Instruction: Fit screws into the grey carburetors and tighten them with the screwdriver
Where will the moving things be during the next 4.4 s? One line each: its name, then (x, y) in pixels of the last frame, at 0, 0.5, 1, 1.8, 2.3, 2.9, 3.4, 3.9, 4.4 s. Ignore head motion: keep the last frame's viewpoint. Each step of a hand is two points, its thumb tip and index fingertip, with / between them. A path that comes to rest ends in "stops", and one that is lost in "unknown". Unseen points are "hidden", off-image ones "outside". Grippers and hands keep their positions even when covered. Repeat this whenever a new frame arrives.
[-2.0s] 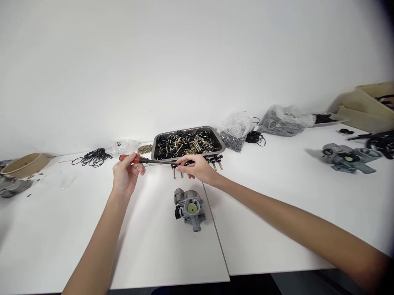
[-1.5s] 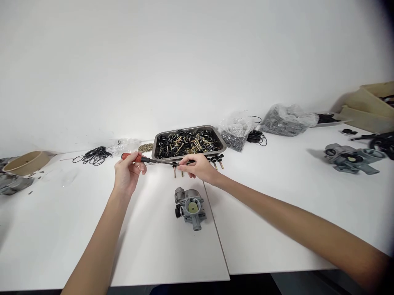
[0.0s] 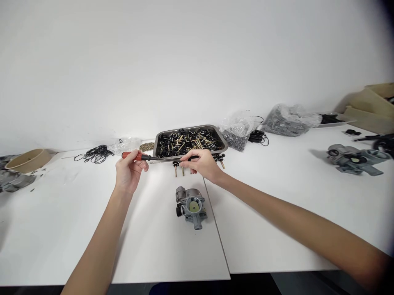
red-handled screwdriver: (143, 157) (144, 157) (147, 157) (136, 156) (115, 124) (150, 145) (165, 153) (169, 154) (173, 158)
left hand: (138, 151)/(141, 154) (140, 151)/(141, 154) (146, 151)/(145, 158) (132, 148)/(132, 154) (107, 111)/(115, 119) (143, 133)/(146, 135) (169, 146)/(170, 151) (165, 147)/(171, 146) (182, 154)/(179, 152)
right hand: (180, 164)/(182, 162) (180, 164)/(183, 163) (182, 164)/(180, 150) (201, 183)/(183, 166) (207, 224)/(172, 202) (199, 215)/(176, 207) (198, 216)/(175, 206) stops

